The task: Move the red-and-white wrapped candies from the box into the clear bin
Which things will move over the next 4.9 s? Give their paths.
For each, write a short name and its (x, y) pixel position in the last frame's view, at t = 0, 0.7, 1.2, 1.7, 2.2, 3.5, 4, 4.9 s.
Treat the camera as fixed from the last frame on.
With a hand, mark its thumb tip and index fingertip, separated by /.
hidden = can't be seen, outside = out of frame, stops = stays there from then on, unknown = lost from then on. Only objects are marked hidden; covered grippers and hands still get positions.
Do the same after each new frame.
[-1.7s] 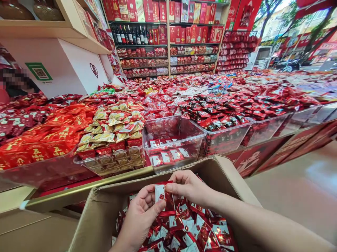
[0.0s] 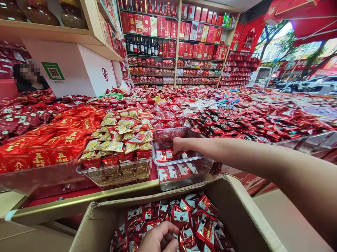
red-and-white wrapped candy: hidden hidden (174, 230) (172, 217) (170, 215) (178, 152) stops

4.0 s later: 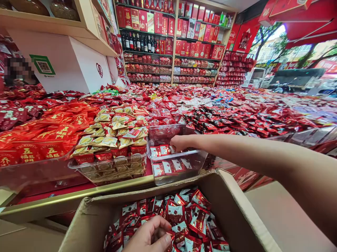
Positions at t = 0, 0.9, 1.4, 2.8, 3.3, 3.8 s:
left hand: (171, 238)/(171, 232) outside/(165, 230) (169, 212)/(163, 219) (176, 222)/(173, 226) (167, 210)/(163, 196) (169, 213)/(163, 198)
right hand: (179, 152)/(177, 153) (169, 132)/(168, 133) (179, 220)/(179, 211) (177, 227)/(185, 232) (185, 212)/(174, 203) (177, 226)/(175, 214)

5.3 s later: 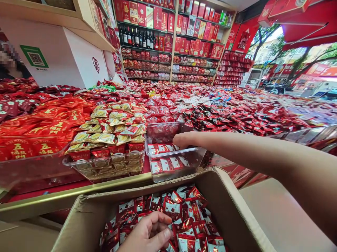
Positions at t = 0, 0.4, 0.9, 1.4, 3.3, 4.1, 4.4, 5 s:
left hand: (171, 230)/(171, 224) (172, 234)/(171, 227) (172, 233)/(172, 228) (173, 239)/(172, 234) unknown
right hand: (182, 152)/(181, 150) (175, 152)/(172, 149) (177, 153)/(167, 144) (178, 152)/(171, 147) (172, 156)/(169, 156) (168, 200)/(169, 203) (168, 198)/(172, 206) (171, 192)/(170, 198)

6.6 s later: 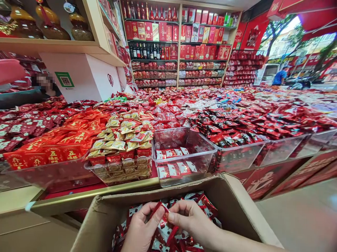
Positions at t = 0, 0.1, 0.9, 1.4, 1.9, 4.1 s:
red-and-white wrapped candy: (165, 223) (163, 209) (166, 206) (168, 208) (185, 133) hidden
left hand: (166, 209)/(165, 210) (169, 213)/(164, 203) (165, 204)/(161, 194) (178, 222)/(173, 199) (171, 219)/(171, 209) unknown
right hand: (168, 215)/(171, 218) (170, 210)/(171, 215) (171, 203)/(172, 206) (177, 194)/(178, 206) (188, 127)/(189, 139) outside/(169, 243)

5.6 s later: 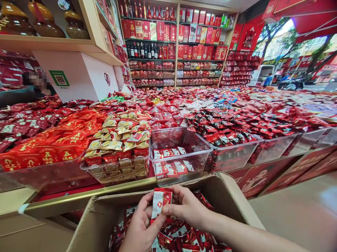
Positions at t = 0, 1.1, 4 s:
red-and-white wrapped candy: (161, 204) (158, 210) hidden
left hand: (166, 213)/(160, 194) (156, 201)/(162, 202) unknown
right hand: (164, 208)/(162, 199) (161, 224)/(166, 203) (165, 145)/(164, 145)

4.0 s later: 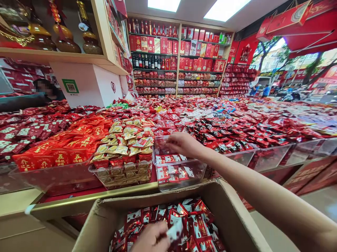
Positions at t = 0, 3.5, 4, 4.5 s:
right hand: (169, 150)/(168, 150) (175, 175)/(173, 172) (176, 173)/(177, 169) (170, 150)/(169, 151)

